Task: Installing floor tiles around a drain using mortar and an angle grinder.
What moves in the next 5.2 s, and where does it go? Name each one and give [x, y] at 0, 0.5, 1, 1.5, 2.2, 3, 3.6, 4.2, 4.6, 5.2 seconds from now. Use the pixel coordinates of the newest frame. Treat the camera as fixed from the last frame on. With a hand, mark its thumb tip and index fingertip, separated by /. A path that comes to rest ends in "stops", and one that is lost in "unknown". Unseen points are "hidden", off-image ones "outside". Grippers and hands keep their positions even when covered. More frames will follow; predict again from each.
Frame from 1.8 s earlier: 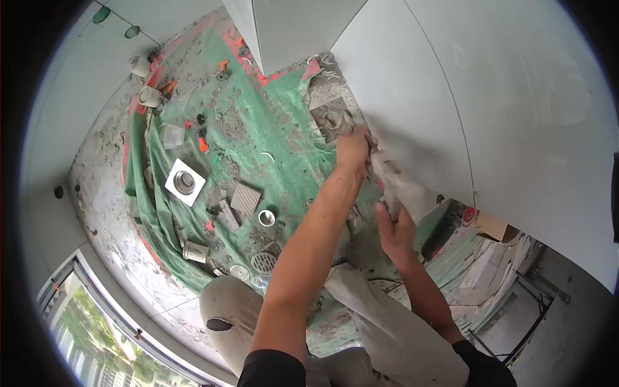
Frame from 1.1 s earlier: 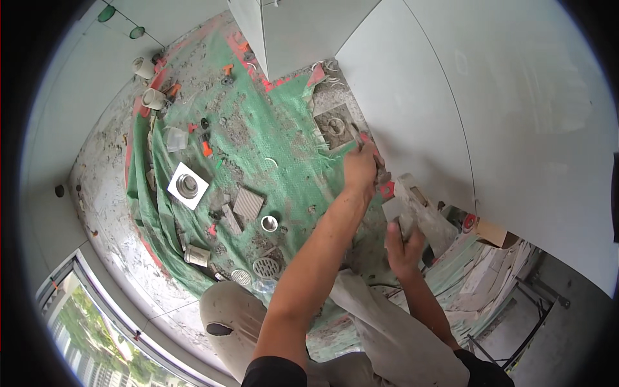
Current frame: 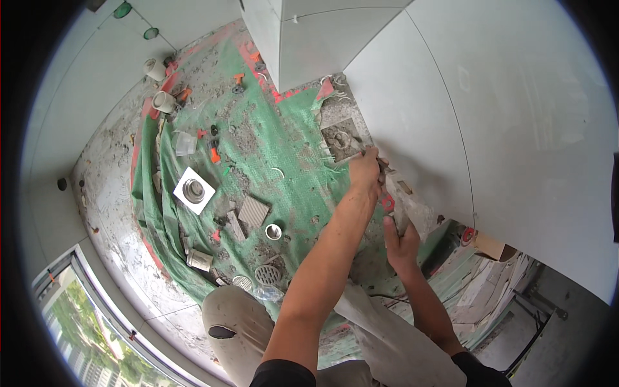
steel chisel: [373, 158] [376, 166] [377, 161] [382, 155] [382, 149] [376, 156] [371, 168] [373, 158] [364, 163] [355, 169]
short-handled axe: [406, 208] [437, 234] [444, 214] [445, 194] [458, 188] [422, 194] [436, 204] [454, 219] [406, 201] [412, 211]
left hand: [377, 150]/[380, 157] [371, 155]/[379, 154] [362, 152]/[372, 151] [365, 145]/[377, 143] [373, 142]/[377, 142] [365, 146]/[371, 147] [359, 153]/[368, 155] [364, 150]/[375, 154] [356, 150]/[366, 153] [357, 158]/[368, 166]
right hand: [390, 226]/[393, 223] [410, 241]/[407, 245] [413, 229]/[413, 232] [423, 223]/[418, 211] [422, 206]/[424, 203] [405, 211]/[415, 202] [413, 221]/[415, 216] [419, 224]/[421, 217] [395, 218]/[404, 207] [392, 232]/[402, 218]

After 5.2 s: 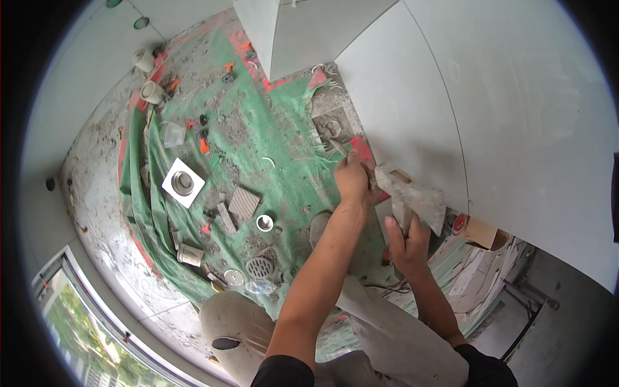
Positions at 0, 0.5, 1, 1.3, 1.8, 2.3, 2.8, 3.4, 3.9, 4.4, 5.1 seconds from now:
steel chisel: [349, 160] [346, 161] [336, 159] [336, 160] [343, 156] [347, 155] [335, 157] [336, 167] [322, 154] [329, 156] [327, 154]
short-handled axe: [407, 201] [427, 232] [380, 208] [373, 211] [404, 218] [415, 220] [407, 224] [388, 227] [382, 221] stops
left hand: [351, 149]/[362, 157] [349, 147]/[349, 153] [343, 146]/[344, 152] [343, 147]/[346, 156] [341, 139]/[351, 148] [350, 141]/[354, 149] [341, 147]/[344, 156] [347, 174]/[342, 180] [326, 145]/[327, 162] [338, 140]/[338, 156] [332, 145]/[333, 160]
right hand: [388, 222]/[397, 209] [389, 236]/[397, 219] [369, 227]/[375, 221] [367, 229]/[374, 222] [386, 233]/[396, 213] [391, 223]/[393, 216] [376, 229]/[381, 221] [371, 242]/[381, 225] [370, 238]/[372, 231] [370, 238]/[370, 231] [365, 236]/[364, 232]

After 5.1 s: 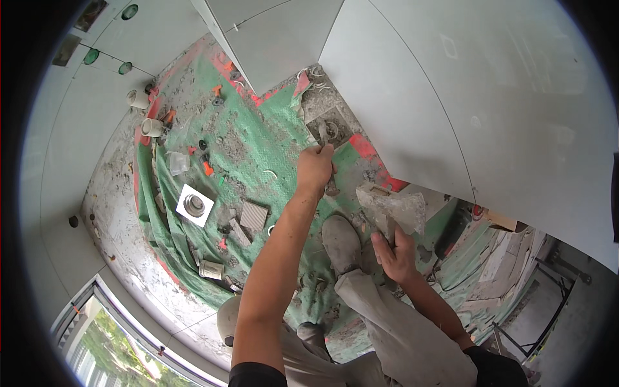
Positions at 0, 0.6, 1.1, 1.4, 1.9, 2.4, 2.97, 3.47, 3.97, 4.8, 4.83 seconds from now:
steel chisel: [327, 157] [322, 149] [322, 149] [320, 148] [319, 152] [324, 144] [316, 158] [324, 153] [325, 153] [325, 177] [327, 176]
short-handled axe: [390, 212] [354, 218] [359, 234] [359, 226] [364, 218] [374, 215] [378, 223] [355, 213] [365, 232] [388, 224] [390, 221]
left hand: [331, 146]/[335, 161] [327, 138]/[332, 146] [327, 138]/[330, 147] [325, 140]/[327, 149] [324, 142]/[324, 153] [331, 137]/[319, 146] [322, 145]/[321, 156] [330, 140]/[327, 150] [331, 143]/[332, 153] [332, 164]/[332, 174] [333, 164]/[334, 174]
right hand: [373, 235]/[374, 230] [361, 223]/[365, 209] [353, 232]/[361, 218] [351, 228]/[359, 217] [360, 231]/[364, 220] [363, 230]/[370, 219] [369, 237]/[372, 225] [356, 228]/[360, 215] [359, 235]/[366, 225] [371, 239]/[375, 227] [372, 239]/[376, 225]

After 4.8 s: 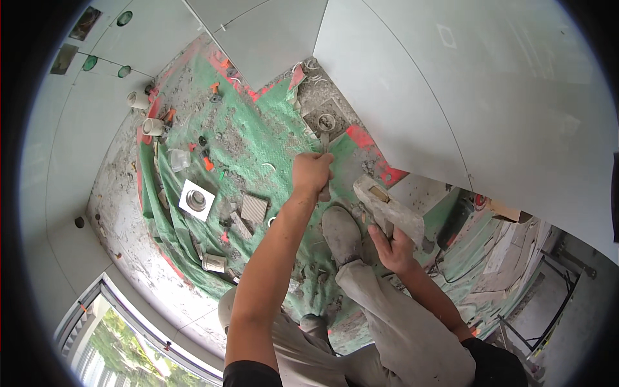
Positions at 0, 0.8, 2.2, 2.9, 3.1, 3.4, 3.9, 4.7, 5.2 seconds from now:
steel chisel: [325, 167] [330, 161] [331, 159] [329, 163] [333, 159] [330, 169] [343, 157] [345, 147] [354, 146]
short-handled axe: [387, 211] [379, 255] [374, 216] [376, 244] [388, 249] [379, 227] [384, 214] [391, 183] [433, 221]
left hand: [330, 156]/[331, 166] [331, 145]/[334, 153] [334, 148]/[334, 155] [329, 143]/[329, 149] [331, 139]/[330, 145] [332, 147]/[334, 154] [341, 141]/[348, 146] [347, 136]/[352, 140] [352, 134]/[356, 137]
right hand: [369, 229]/[373, 215] [364, 243]/[368, 227] [359, 227]/[368, 220] [361, 243]/[369, 229] [360, 233]/[368, 220] [363, 231]/[371, 221] [369, 228]/[375, 217] [385, 211]/[390, 200] [387, 217]/[396, 199]

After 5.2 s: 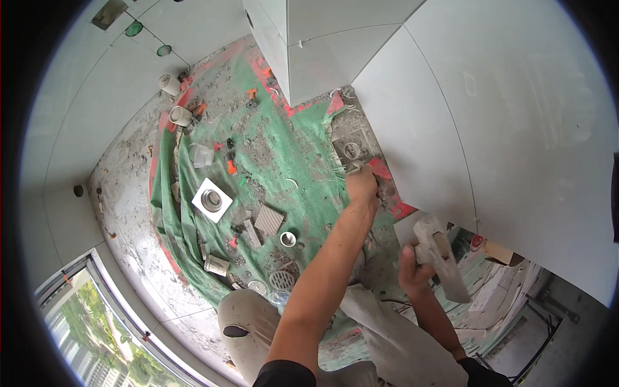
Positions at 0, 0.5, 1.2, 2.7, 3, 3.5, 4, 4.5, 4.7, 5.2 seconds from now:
steel chisel: [368, 177] [363, 176] [370, 176] [369, 174] [370, 177] [374, 177] [373, 169] [355, 179] [353, 176] [352, 172]
short-handled axe: [433, 254] [422, 232] [423, 229] [401, 214] [416, 228] [414, 234] [427, 244] [410, 231] [409, 230] [405, 253]
left hand: [367, 165]/[371, 169] [360, 166]/[368, 174] [371, 164]/[379, 167] [367, 162]/[377, 165] [364, 165]/[373, 169] [362, 161]/[373, 164] [363, 155]/[375, 160] [350, 163]/[361, 165] [344, 160]/[354, 162] [340, 158]/[351, 159]
right hand: [393, 247]/[402, 232] [392, 240]/[397, 234] [401, 242]/[404, 245] [392, 232]/[398, 230] [394, 243]/[402, 236] [391, 250]/[399, 238] [394, 239]/[403, 225] [389, 245]/[398, 230] [388, 247]/[394, 235] [375, 238]/[381, 234]

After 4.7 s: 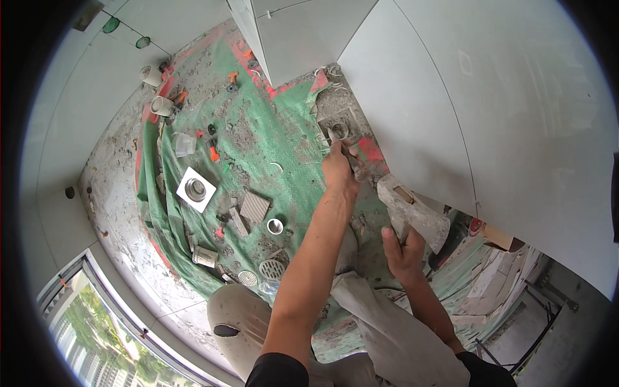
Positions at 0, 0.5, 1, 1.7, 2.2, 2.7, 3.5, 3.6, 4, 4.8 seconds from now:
steel chisel: [347, 156] [346, 151] [342, 152] [347, 171] [221, 227] [217, 244] [228, 246] stops
short-handled axe: [408, 214] [403, 239] [387, 216] [398, 237] [381, 284] [384, 287] hidden hidden hidden hidden
angle grinder: [454, 241] [454, 241] [454, 241] [454, 241] [454, 241] [460, 249] [444, 295] [427, 292] [367, 231] [344, 189]
left hand: [338, 139]/[348, 141] [334, 137]/[346, 138] [331, 138]/[343, 139] [338, 150]/[348, 159] [237, 236]/[234, 229] [223, 245]/[216, 240] [293, 263]/[288, 250] [314, 278]/[308, 268] [376, 292]/[373, 281] [351, 255]/[361, 242]
right hand: [385, 233]/[392, 219] [370, 223]/[377, 218] [364, 224]/[372, 221] [379, 249]/[386, 235] [381, 286]/[391, 286] [405, 278]/[412, 278] [423, 303]/[429, 291] [408, 301]/[417, 285] [362, 253]/[370, 226] [339, 213]/[350, 190]

